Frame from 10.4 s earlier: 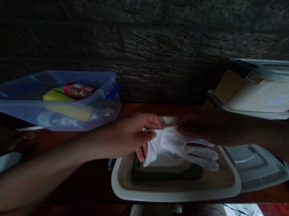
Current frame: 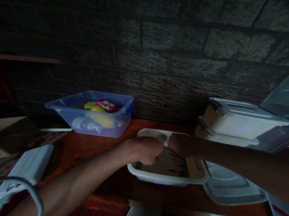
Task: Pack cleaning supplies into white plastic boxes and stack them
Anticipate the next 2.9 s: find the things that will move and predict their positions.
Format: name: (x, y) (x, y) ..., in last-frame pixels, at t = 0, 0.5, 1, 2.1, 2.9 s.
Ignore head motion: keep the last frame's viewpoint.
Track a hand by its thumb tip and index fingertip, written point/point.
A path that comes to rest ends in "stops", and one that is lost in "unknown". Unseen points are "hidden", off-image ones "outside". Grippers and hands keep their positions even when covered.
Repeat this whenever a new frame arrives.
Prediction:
white fabric glove: (166, 157) (164, 158) (163, 157) (170, 137) (168, 138)
left hand: (157, 160)/(155, 160) (151, 157)/(150, 158) (151, 151)/(151, 154) (165, 128)/(162, 128) (158, 126)/(159, 131)

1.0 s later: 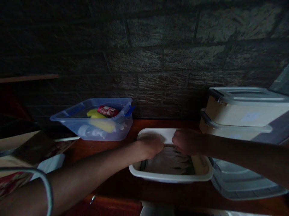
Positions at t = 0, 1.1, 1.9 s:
white fabric glove: (167, 156) (169, 135) (168, 137)
left hand: (154, 151)/(155, 154) (162, 127)/(160, 127) (157, 126)/(158, 130)
right hand: (177, 146)/(178, 145) (175, 130)/(180, 132) (172, 129)/(177, 136)

